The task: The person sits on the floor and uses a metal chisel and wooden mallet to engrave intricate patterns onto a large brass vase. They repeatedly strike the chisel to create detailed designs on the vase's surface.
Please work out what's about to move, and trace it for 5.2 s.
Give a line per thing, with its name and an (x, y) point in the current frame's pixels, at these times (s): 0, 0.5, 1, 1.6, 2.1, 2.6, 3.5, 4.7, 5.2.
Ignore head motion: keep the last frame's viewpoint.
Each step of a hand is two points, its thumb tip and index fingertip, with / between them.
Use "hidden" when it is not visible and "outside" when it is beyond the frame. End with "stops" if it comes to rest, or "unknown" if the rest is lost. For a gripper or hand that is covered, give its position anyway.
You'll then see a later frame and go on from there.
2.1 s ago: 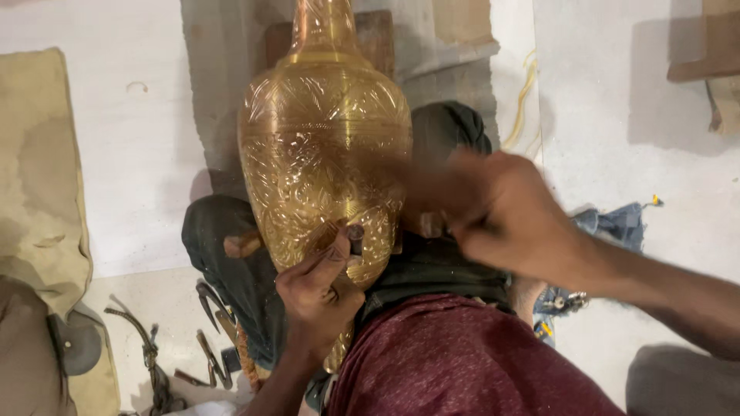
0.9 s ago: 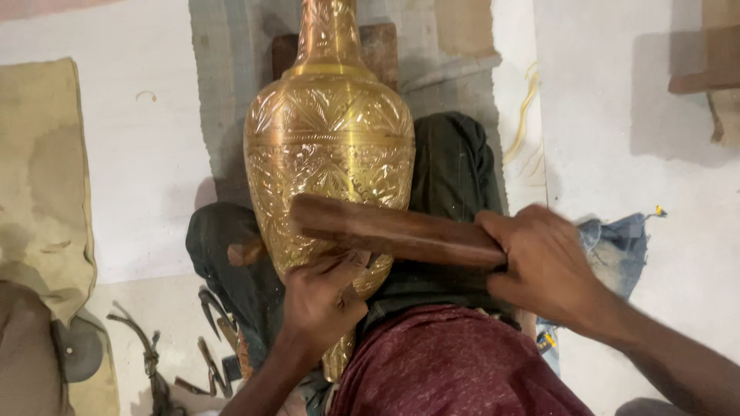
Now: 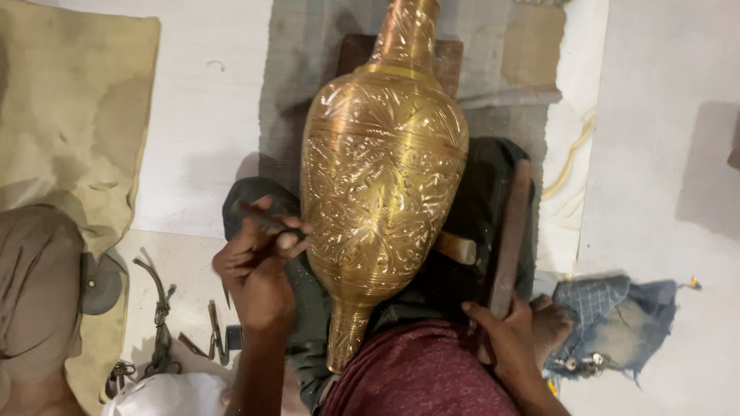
dark metal chisel: (275, 224) (385, 162) (482, 191) (462, 232) (459, 237) (459, 232) (462, 234) (464, 228) (459, 224)
long wooden mallet stick: (510, 245) (498, 230) (501, 237) (525, 245) (553, 257) (504, 233) (551, 252) (551, 244) (514, 230)
left hand: (277, 228)/(273, 202) (393, 183)/(396, 146) (445, 218)/(484, 165) (453, 227)/(488, 222) (437, 234)/(478, 229) (448, 221)/(489, 218) (441, 221)/(479, 232) (441, 222)/(479, 218) (430, 224)/(466, 212)
right hand: (469, 308)/(476, 297) (462, 291)/(467, 286) (462, 292)/(471, 275) (450, 294)/(459, 290) (451, 295)/(460, 291) (442, 291)/(456, 284) (454, 292)/(468, 284) (454, 285)/(464, 280) (457, 291)/(468, 284)

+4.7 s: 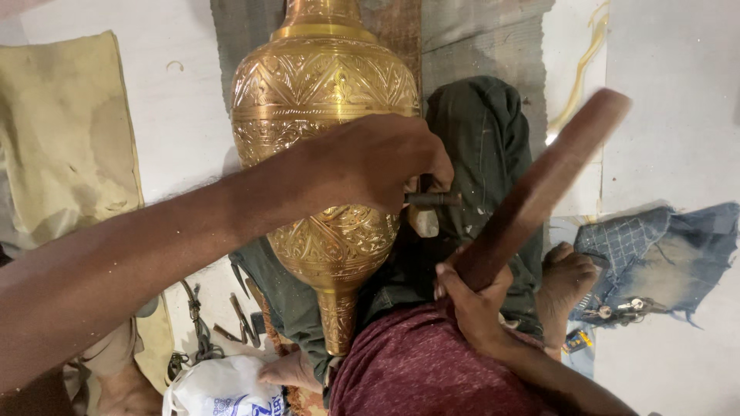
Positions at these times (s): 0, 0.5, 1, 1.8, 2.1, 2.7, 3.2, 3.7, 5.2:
dark metal chisel: (425, 199) (424, 194) (420, 190) (415, 174) (411, 171) (407, 168) (402, 163) (401, 163) (389, 163)
long wooden mallet stick: (538, 196) (496, 187) (508, 199) (554, 167) (488, 154) (490, 166) (494, 131) (555, 114) (463, 122)
left hand: (399, 197)/(441, 185) (392, 200)/(431, 179) (381, 192)/(421, 176) (388, 191)/(430, 158) (385, 182)/(424, 151) (381, 169)/(407, 154) (372, 166)/(410, 142) (372, 167)/(407, 149) (359, 186)/(392, 142)
right hand: (434, 258)/(444, 251) (441, 263)/(452, 254) (439, 271)/(450, 253) (459, 261)/(469, 235) (472, 249)/(479, 223) (469, 253)/(477, 222) (486, 245)/(495, 216) (486, 227)/(497, 207) (493, 235)/(498, 207)

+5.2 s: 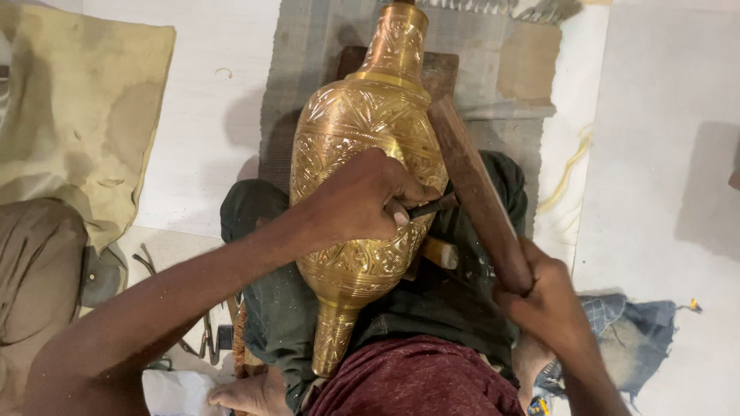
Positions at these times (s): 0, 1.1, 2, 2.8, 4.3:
dark metal chisel: (423, 209) (420, 210) (416, 212) (416, 225) (335, 191)
long wooden mallet stick: (479, 191) (510, 202) (488, 219) (559, 231) (491, 195)
left hand: (393, 222)/(429, 193) (399, 218)/(429, 189) (395, 219)/(423, 197) (382, 220)/(427, 217) (340, 213)/(315, 172)
right hand: (489, 289)/(496, 265) (484, 281)/(493, 256) (479, 282)/(492, 261) (472, 302)/(489, 289) (467, 291)/(482, 267)

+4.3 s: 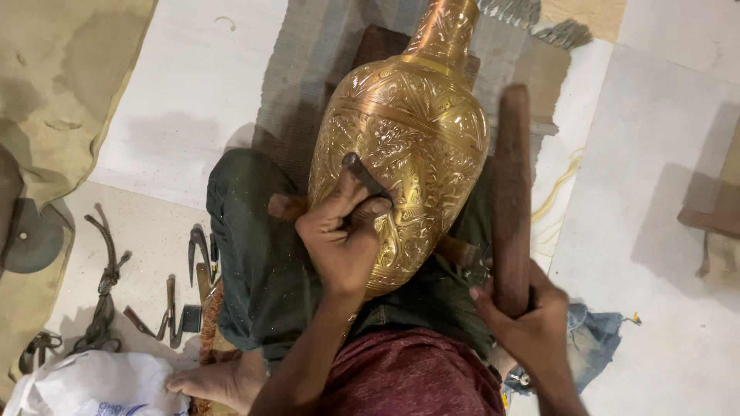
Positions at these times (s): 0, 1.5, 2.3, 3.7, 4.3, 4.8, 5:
dark metal chisel: (369, 179) (384, 187) (397, 178) (393, 188) (323, 193) (482, 219) (476, 239)
long wooden mallet stick: (512, 202) (375, 143) (416, 76) (390, 64) (518, 144) (509, 269) (512, 275)
left hand: (368, 203)/(354, 156) (374, 215)/(370, 176) (378, 211)/(390, 178) (378, 226)/(382, 183) (347, 203)/(339, 185) (454, 219)/(488, 211) (451, 230)/(485, 236)
right hand: (478, 292)/(494, 270) (504, 195)/(500, 166) (512, 193)/(517, 167) (486, 191)/(497, 171) (488, 245)/(504, 196) (435, 313)/(454, 301) (434, 303)/(450, 301)

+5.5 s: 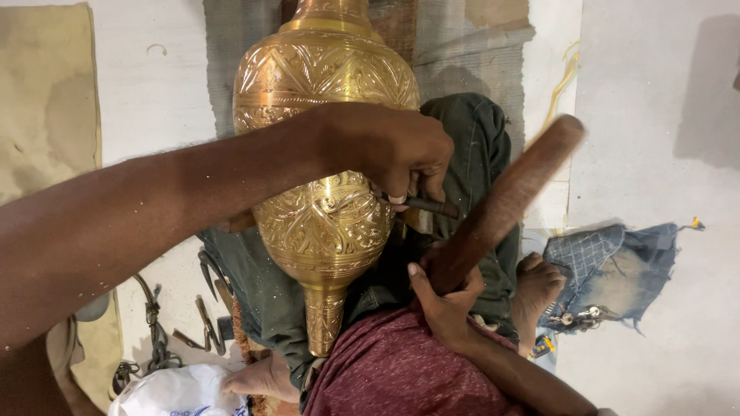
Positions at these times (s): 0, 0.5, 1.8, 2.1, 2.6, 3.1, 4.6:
dark metal chisel: (421, 203) (418, 208) (420, 200) (419, 200) (422, 198) (423, 194) (416, 181)
long wooden mallet stick: (501, 210) (537, 225) (513, 199) (504, 193) (485, 212) (513, 190) (540, 189)
left hand: (401, 208)/(428, 214) (396, 205)/(430, 218) (403, 199)/(432, 207) (399, 194)/(431, 204) (394, 187)/(431, 196) (399, 187)/(431, 192) (391, 173)/(427, 169)
right hand: (412, 265)/(428, 252) (424, 257)/(447, 245) (423, 251)/(445, 243) (420, 254)/(432, 253) (415, 253)/(423, 254) (425, 250)/(437, 248) (443, 246)/(468, 234)

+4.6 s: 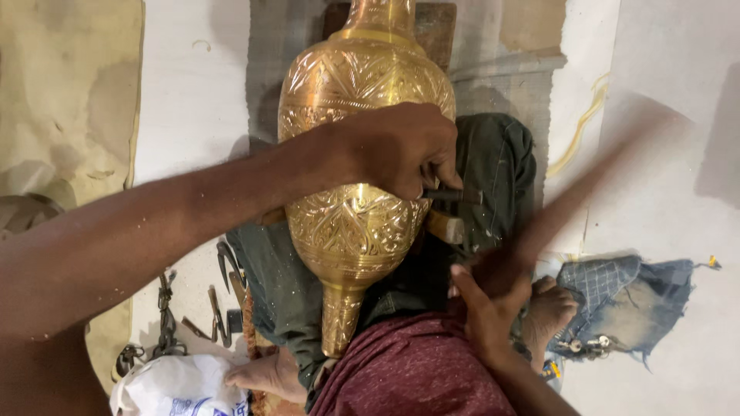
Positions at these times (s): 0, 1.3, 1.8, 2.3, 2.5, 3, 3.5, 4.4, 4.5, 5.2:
dark metal chisel: (445, 195) (437, 188) (433, 182) (426, 173) (424, 169) (422, 163) (418, 158) (410, 151) (410, 147) (396, 137)
long wooden mallet stick: (561, 214) (592, 213) (501, 204) (528, 180) (514, 156) (629, 141) (498, 140) (496, 113) (649, 76) outside
left hand: (422, 185)/(457, 185) (397, 182)/(439, 179) (389, 177)/(440, 176) (392, 176)/(420, 173) (388, 171)/(424, 164) (385, 169)/(429, 150) (382, 165)/(424, 147) (375, 160)/(413, 138) (374, 159)/(411, 131) (357, 164)/(393, 128)
right hand: (462, 259)/(487, 251) (481, 267)/(538, 261) (462, 284)/(478, 262) (472, 274)/(485, 258) (475, 269)/(482, 250) (497, 240)/(521, 216) (495, 267)/(495, 223) (495, 246)/(493, 219) (504, 223)/(517, 199) (502, 177)/(517, 167)

